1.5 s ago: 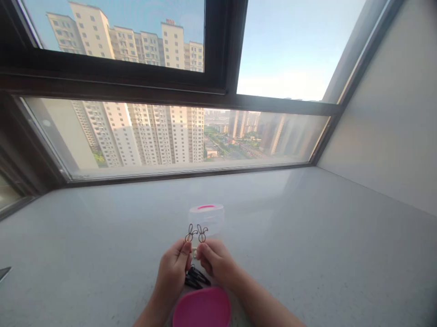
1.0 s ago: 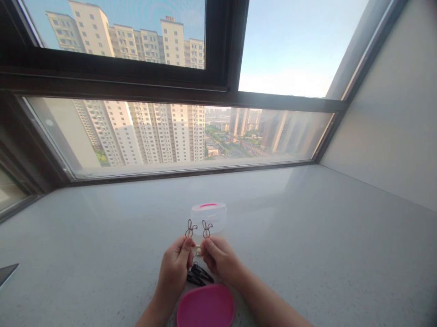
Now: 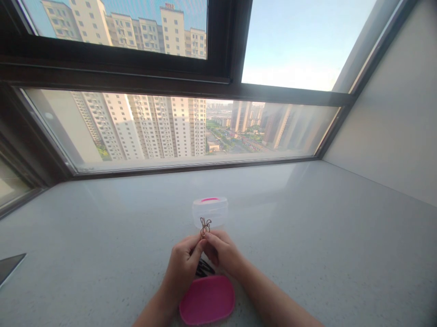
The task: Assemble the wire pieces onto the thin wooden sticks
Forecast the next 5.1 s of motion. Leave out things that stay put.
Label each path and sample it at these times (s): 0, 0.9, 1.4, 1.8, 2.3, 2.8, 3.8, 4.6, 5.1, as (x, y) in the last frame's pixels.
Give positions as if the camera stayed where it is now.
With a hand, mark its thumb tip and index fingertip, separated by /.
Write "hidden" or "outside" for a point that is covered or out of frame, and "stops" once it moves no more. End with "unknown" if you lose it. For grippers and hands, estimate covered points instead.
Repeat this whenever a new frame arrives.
bunny-shaped wire piece: (203, 225) (197, 221) (198, 220) (198, 218) (199, 218) hidden hidden hidden hidden
bunny-shaped wire piece: (208, 225) (219, 217) (221, 217) (215, 221) (212, 223) hidden hidden hidden hidden
thin beige wooden stick: hidden (203, 240) (203, 240) (203, 240) (203, 240) (197, 239) (192, 228) (195, 234) (193, 227)
thin beige wooden stick: hidden (206, 245) (206, 245) (206, 245) (206, 245) (206, 245) (208, 235) (215, 225) (213, 224)
left hand: (207, 240)/(213, 244) (195, 229)/(199, 237) (196, 224)/(199, 236) (197, 220)/(199, 231) (195, 221)/(200, 230) (186, 235)/(190, 227) (188, 233)/(191, 233) (202, 233)/(196, 235) (204, 235)/(202, 243)
right hand: (205, 231)/(206, 249) (219, 215)/(216, 235) (221, 215)/(218, 234) (216, 220)/(214, 236) (214, 220)/(213, 238) (208, 241)/(206, 241) (207, 235)/(201, 229) (209, 230)/(208, 240) (206, 233)/(206, 241)

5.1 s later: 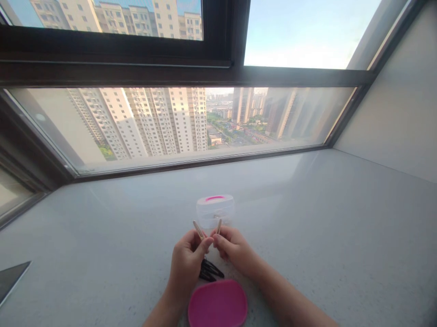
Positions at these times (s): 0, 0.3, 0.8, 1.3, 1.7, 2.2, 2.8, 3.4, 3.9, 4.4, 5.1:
thin beige wooden stick: (198, 230) (197, 229) (202, 230) (203, 226) (209, 231) (204, 224) (212, 236) (200, 226) (203, 227) stops
thin beige wooden stick: (219, 227) (216, 230) (205, 233) (217, 226) (213, 229) (214, 230) (218, 225) (215, 226) (214, 227) (215, 226) (215, 224)
left hand: (210, 237)/(208, 245) (206, 234)/(205, 247) (211, 237)/(210, 246) (207, 232)/(210, 233) (212, 236)/(216, 232) (206, 233)/(210, 240) (222, 247)/(220, 260) (208, 234)/(210, 251) (209, 233)/(209, 250) (210, 233)/(211, 250) (214, 235)/(217, 248)
right hand: (212, 236)/(212, 243) (210, 241)/(207, 239) (205, 249)/(202, 258) (212, 238)/(211, 250) (213, 241)/(213, 254) (210, 241)/(211, 254) (215, 235)/(217, 247) (212, 235)/(211, 248) (211, 236)/(211, 252) (211, 235)/(212, 251) (212, 233)/(215, 248)

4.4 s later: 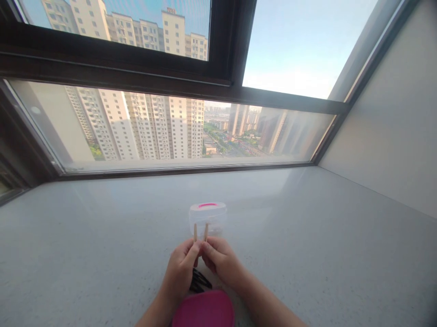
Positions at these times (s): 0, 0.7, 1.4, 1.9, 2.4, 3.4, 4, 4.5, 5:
left hand: (201, 240)/(200, 258) (205, 242)/(207, 256) (204, 243)/(208, 253) (206, 242)/(207, 255) (207, 242)/(209, 254) (207, 242)/(207, 256) stops

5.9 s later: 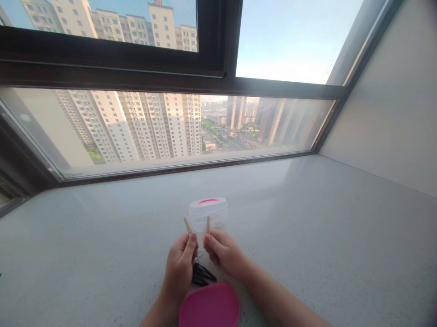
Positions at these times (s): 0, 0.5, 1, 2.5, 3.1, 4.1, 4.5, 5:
thin beige wooden stick: (188, 226) (175, 224) (181, 224) (191, 225) (189, 225) (194, 228) stops
left hand: (197, 232)/(196, 250) (182, 231)/(186, 248) (187, 232)/(189, 249) (196, 233)/(195, 252) (195, 233)/(195, 252) (198, 236)/(196, 256) stops
right hand: (205, 234)/(207, 249) (204, 239)/(203, 253) (203, 241)/(203, 259) (206, 234)/(208, 252) (208, 231)/(209, 248) (205, 238)/(206, 249) stops

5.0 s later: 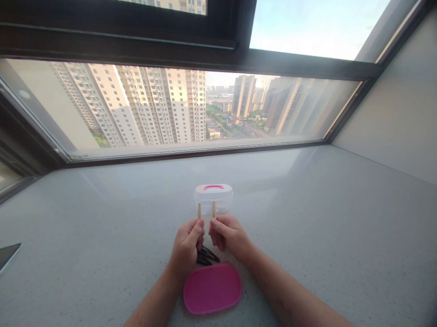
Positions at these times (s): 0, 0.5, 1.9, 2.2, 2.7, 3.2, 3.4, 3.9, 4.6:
thin beige wooden stick: (214, 210) (214, 210) (211, 216) (211, 221) (212, 214) (208, 213) stops
right hand: (210, 219)/(211, 235) (211, 220)/(215, 237) (209, 229)/(211, 244) (209, 232)/(209, 247) (211, 223)/(210, 240) (208, 221)/(210, 240) (208, 222)/(209, 241) (207, 222)/(206, 242) (204, 224)/(204, 242)

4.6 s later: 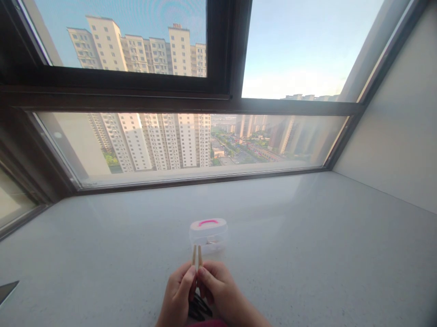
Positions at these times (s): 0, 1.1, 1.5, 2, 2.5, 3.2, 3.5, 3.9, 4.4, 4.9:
right hand: (198, 267)/(197, 288) (200, 269)/(202, 281) (198, 269)/(203, 287) (201, 271)/(205, 286) (205, 277)/(207, 286) (202, 274)/(210, 287) (202, 272)/(207, 288) (202, 271)/(205, 287) stops

